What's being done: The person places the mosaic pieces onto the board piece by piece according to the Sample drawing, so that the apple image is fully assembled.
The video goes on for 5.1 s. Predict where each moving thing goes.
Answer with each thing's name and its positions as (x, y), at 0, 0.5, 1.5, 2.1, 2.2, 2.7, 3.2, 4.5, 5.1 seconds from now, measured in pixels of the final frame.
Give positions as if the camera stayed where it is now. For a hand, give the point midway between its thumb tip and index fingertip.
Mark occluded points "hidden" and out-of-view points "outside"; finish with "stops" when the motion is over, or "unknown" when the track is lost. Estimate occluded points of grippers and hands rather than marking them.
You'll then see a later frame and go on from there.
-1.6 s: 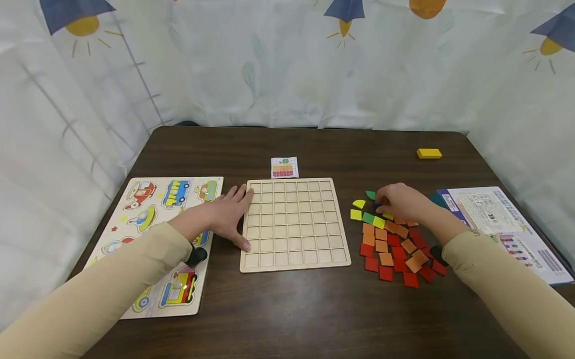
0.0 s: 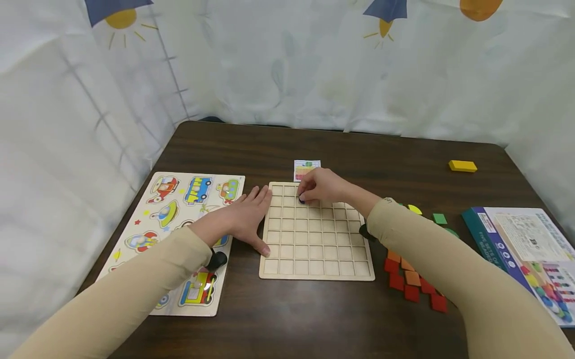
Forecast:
green quarter-circle tile: (398, 205) (398, 205) (398, 205) (398, 205) (398, 205) (398, 205) (397, 205) (314, 191) (314, 192)
right hand: (291, 199) (290, 202) (305, 199) (382, 207) (389, 209) (395, 207) (390, 207) (305, 187) (306, 191)

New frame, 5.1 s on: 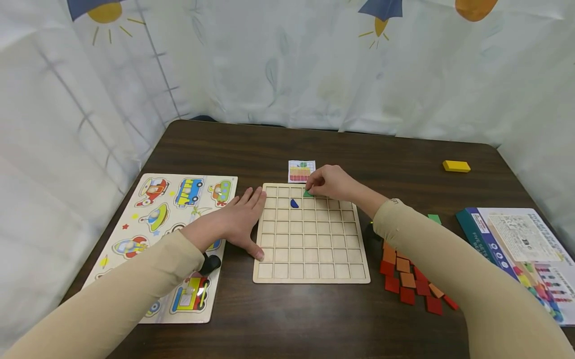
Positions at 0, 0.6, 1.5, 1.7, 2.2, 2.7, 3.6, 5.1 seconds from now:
green square tile: hidden hidden (389, 231) (388, 230) (391, 232) (347, 196) (320, 193) (321, 193)
right hand: (300, 193) (311, 188) (381, 235) (381, 233) (384, 234) (340, 197) (312, 191) (417, 210)

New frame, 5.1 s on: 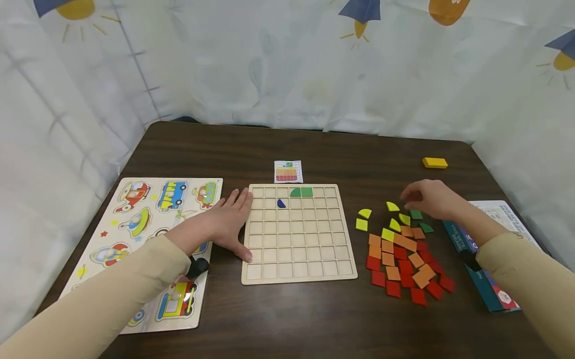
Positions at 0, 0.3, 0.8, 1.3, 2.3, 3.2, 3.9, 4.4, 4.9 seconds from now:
green quarter-circle tile: (426, 228) (426, 228) (423, 226) (415, 214) (310, 201) stops
right hand: (398, 205) (418, 222) (417, 230) (407, 219) (304, 200) (303, 204) (337, 195) (402, 207) (411, 218)

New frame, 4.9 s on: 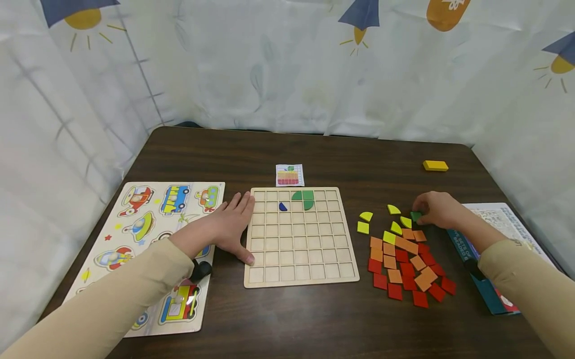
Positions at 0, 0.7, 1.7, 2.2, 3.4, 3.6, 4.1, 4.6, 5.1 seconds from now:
green square tile: (416, 215) (399, 198) (300, 204) stops
right hand: (412, 220) (394, 203) (294, 202) (289, 205) (333, 206) (352, 208) (394, 215) (367, 217) (360, 219)

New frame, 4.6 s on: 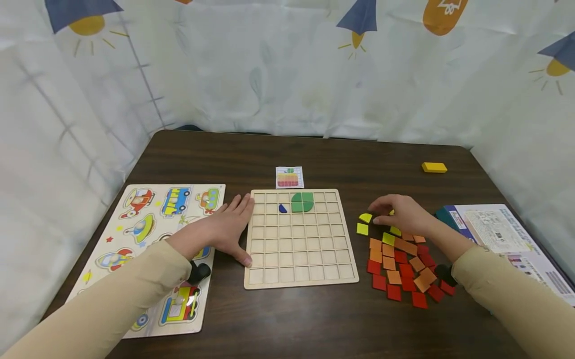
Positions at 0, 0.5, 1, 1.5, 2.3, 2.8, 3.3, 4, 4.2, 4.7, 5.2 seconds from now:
yellow quarter-circle tile: (366, 217) (365, 217) (346, 202) (287, 209) (259, 221) stops
yellow square tile: (362, 228) (362, 228) (362, 228) (362, 228) (362, 228) (362, 228) (362, 228) (362, 228) (362, 229) (363, 227) (334, 212)
right hand: (366, 218) (359, 221) (338, 204) (282, 209) (250, 221) (250, 220) (296, 202) (356, 226) (356, 233) (357, 230) (330, 215)

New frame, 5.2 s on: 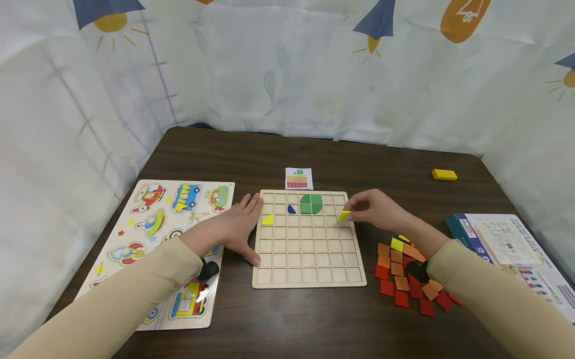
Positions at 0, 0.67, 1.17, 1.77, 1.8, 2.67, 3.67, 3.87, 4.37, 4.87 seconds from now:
yellow square tile: (343, 215) (283, 219) stops
yellow quarter-circle tile: (401, 216) (401, 216) (401, 216) (401, 216) (401, 216) (401, 216) (396, 214) (379, 207) (316, 213) (292, 220)
right hand: (339, 218) (277, 219) (273, 220) (289, 214) (292, 213) (393, 212) (390, 216) (372, 211) (310, 214) (286, 220)

